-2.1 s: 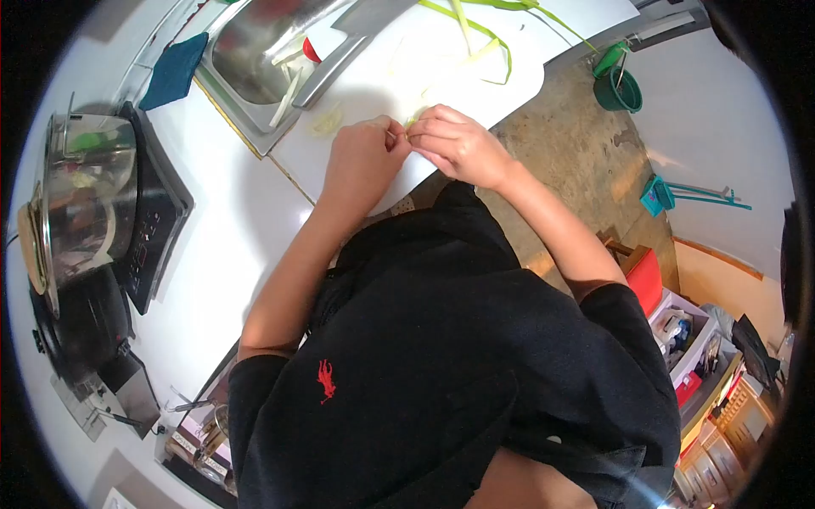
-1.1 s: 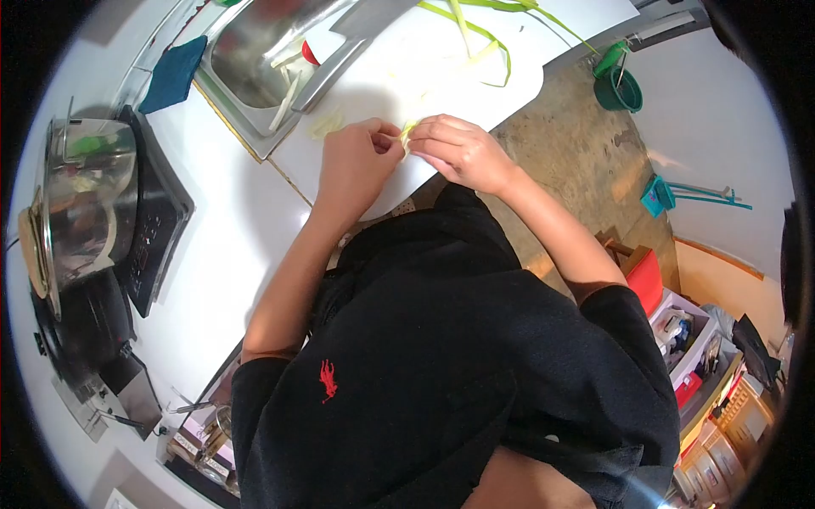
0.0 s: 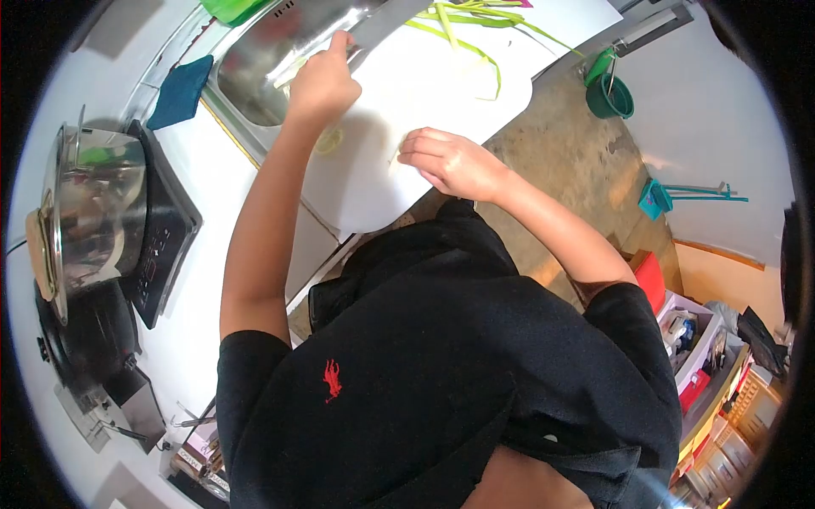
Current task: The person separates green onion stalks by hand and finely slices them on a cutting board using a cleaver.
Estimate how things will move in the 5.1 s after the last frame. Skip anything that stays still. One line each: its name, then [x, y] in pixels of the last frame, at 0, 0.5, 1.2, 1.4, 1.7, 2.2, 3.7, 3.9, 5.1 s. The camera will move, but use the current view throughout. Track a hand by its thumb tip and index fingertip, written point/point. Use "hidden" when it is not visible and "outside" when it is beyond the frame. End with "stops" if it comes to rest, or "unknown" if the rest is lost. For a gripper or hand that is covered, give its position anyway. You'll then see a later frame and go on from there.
steel cleaver: [374, 28] [344, 157] [384, 176] [377, 174] [363, 177] [357, 172] [326, 239] [366, 184] [332, 238]
left hand: [340, 83]/[347, 47] [323, 229]/[307, 202] [363, 248]/[347, 221] [354, 240]/[340, 212] [340, 238]/[329, 208] [335, 231]/[328, 199] [299, 301]/[290, 275] [336, 242]/[328, 217] [308, 303]/[298, 278]

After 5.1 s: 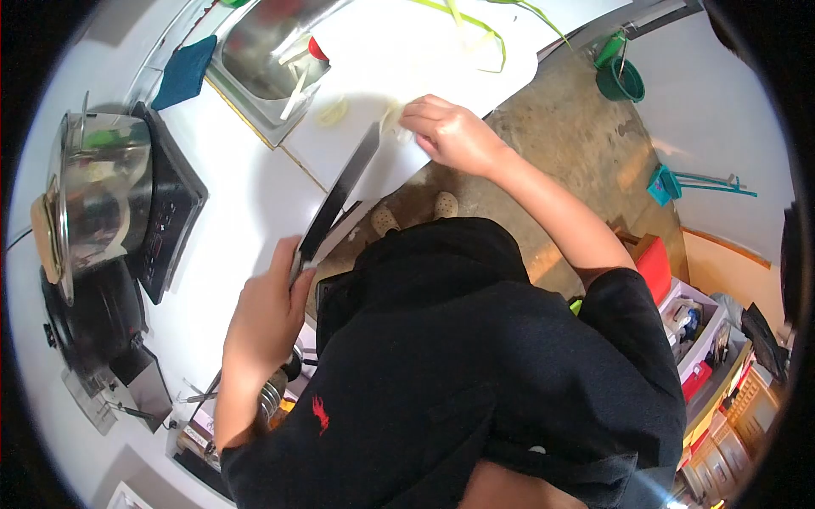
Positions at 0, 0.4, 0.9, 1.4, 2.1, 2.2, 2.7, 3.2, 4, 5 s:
steel cleaver: [335, 201] [372, 147] [375, 147] [326, 153] [318, 211] [333, 180] [315, 228] [331, 203] [317, 237] [343, 156]
pale green onion piece: [391, 121] [402, 128] [409, 121] [370, 130] [369, 136] [373, 134] [371, 135] [375, 132] stops
left hand: [311, 267]/[301, 243] [346, 204]/[337, 185] [357, 203]/[346, 184] [315, 213]/[305, 195] [300, 280]/[290, 256] [318, 244]/[307, 220] [304, 292]/[292, 270] [316, 268]/[305, 247] [303, 300]/[294, 278] [312, 211]/[304, 188]
right hand: [420, 135]/[403, 122] [420, 135]/[408, 125] [427, 135]/[417, 128] [391, 135]/[375, 128] [389, 134]/[377, 128] [390, 134]/[379, 128] [388, 134]/[379, 129] [389, 133]/[383, 128] [387, 133]/[384, 129] [406, 161]/[383, 142]

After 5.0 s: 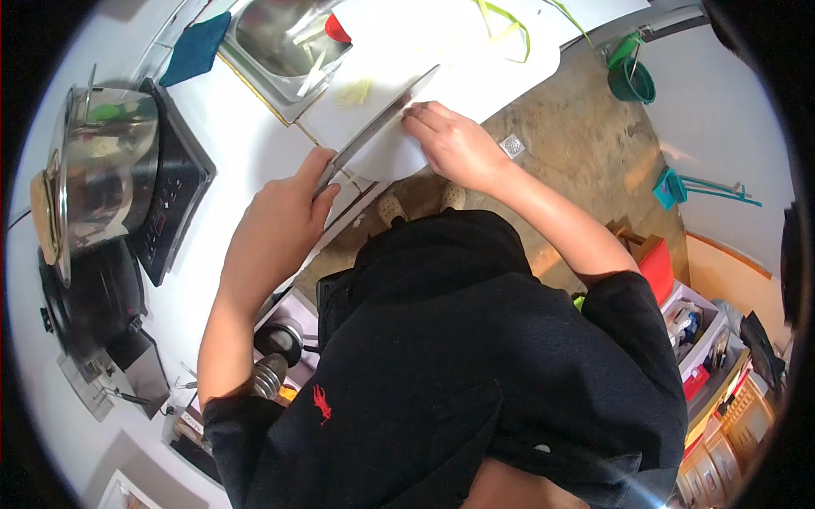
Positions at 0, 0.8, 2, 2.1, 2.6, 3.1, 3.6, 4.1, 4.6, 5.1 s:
steel cleaver: [369, 131] [311, 192] [336, 174] [315, 198] [347, 162] [376, 135] [301, 174] [247, 190] [273, 175] [329, 157]
pale green onion piece: [402, 117] [393, 122] [405, 119] [401, 119] [406, 120] [410, 120] [402, 109] [361, 97] [356, 98] hidden
left hand: [334, 187]/[325, 163] [273, 259]/[269, 233] [298, 236]/[292, 209] [276, 263]/[271, 235] [308, 224]/[304, 197] [336, 191]/[330, 165] [277, 256]/[267, 227] [258, 258]/[253, 237] [280, 252]/[275, 228] [324, 222]/[315, 203]
right hand: [430, 143]/[407, 122] [423, 140]/[406, 121] [422, 142]/[411, 125] [421, 142]/[409, 124] [421, 141]/[412, 125] [419, 142]/[413, 127] [412, 120]/[405, 112] [379, 115]/[369, 106] [373, 115]/[370, 109] [414, 45]/[402, 33]

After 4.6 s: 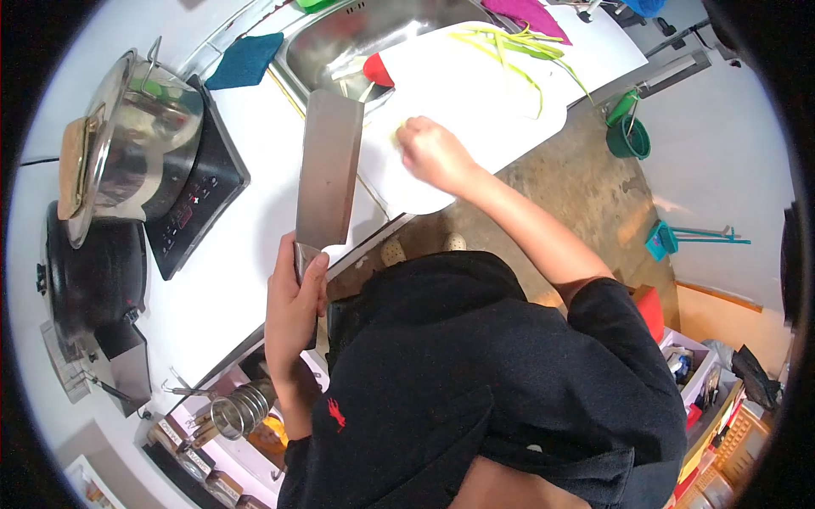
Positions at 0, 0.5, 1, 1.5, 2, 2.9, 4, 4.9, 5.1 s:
steel cleaver: [326, 185] [375, 179] [406, 154] [383, 185] [415, 155] [405, 153] [371, 191] [386, 174] [386, 171]
whitish green onion piece: hidden hidden [458, 87] [438, 157] [439, 151] [431, 156] stops
left hand: [322, 253]/[316, 234] [365, 233]/[354, 219] [390, 196]/[378, 186] [367, 231]/[355, 217] [380, 186]/[374, 167] [367, 172]/[361, 160] [334, 221]/[328, 206] [349, 204]/[343, 188] [351, 201]/[345, 186]
right hand: [409, 152]/[408, 147] [452, 96]/[443, 84] [473, 82]/[458, 76] [454, 153]/[446, 151] [456, 155]/[447, 147] [454, 154]/[448, 147] [441, 153]/[444, 149] [449, 166]/[436, 151] [449, 165]/[436, 152]

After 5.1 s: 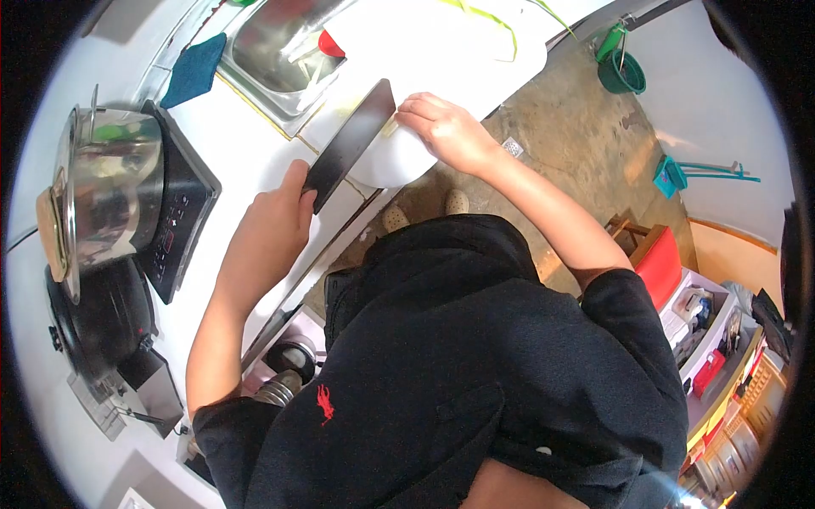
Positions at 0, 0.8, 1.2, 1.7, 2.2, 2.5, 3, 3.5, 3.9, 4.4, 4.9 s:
steel cleaver: [343, 153] [364, 122] [363, 129] [346, 153] [366, 127] [358, 132] [360, 131] [349, 149] [331, 181] [326, 160] [397, 18]
left hand: [311, 194]/[302, 178] [331, 162]/[325, 139] [330, 173]/[324, 166] [315, 203]/[306, 191] [331, 163]/[324, 145] [321, 171]/[316, 151] [325, 169]/[319, 148] [311, 188]/[305, 173] [294, 228]/[288, 215] [313, 207]/[305, 202] [382, 48]/[386, 24]
right hand: [419, 128]/[401, 116] [414, 123]/[400, 112] [414, 123]/[400, 114] [419, 118]/[408, 112] [428, 119]/[410, 111] [426, 118]/[409, 110] [423, 116]/[408, 109] [426, 115]/[410, 110] [422, 116]/[407, 109] [409, 124]/[402, 120] [403, 121]/[398, 120]

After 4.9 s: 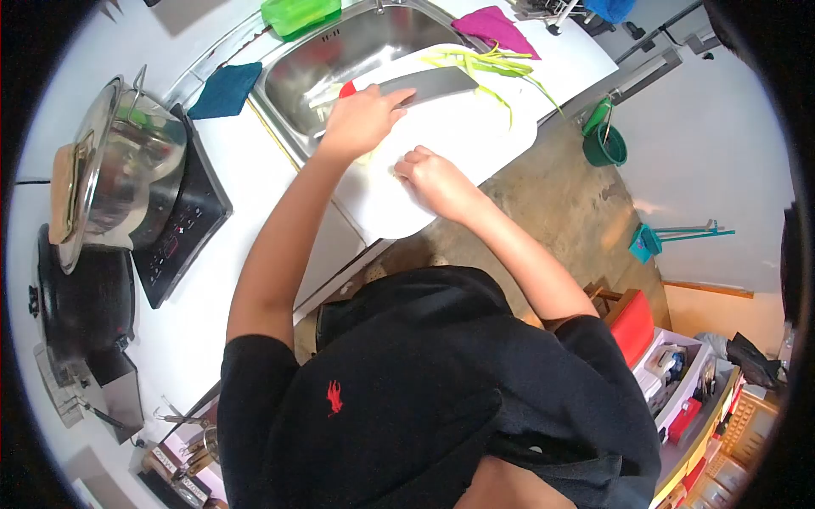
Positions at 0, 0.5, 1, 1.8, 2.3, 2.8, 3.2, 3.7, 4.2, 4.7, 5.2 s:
steel cleaver: [418, 88] [436, 90] stops
whitish green onion piece: [396, 172] [397, 180] [414, 180] stops
left hand: [403, 114]/[409, 92] [413, 122]/[420, 108] [413, 182]/[405, 182] [408, 197]/[410, 189] [417, 190]/[407, 190] [418, 186]/[410, 185] [417, 186]/[411, 187] [419, 179]/[411, 177] [425, 161]/[419, 161] [407, 191]/[402, 183] [413, 190]/[408, 182]
right hand: [410, 181]/[406, 179] [417, 188]/[409, 182] [427, 191]/[421, 184] [433, 192]/[428, 183] stops

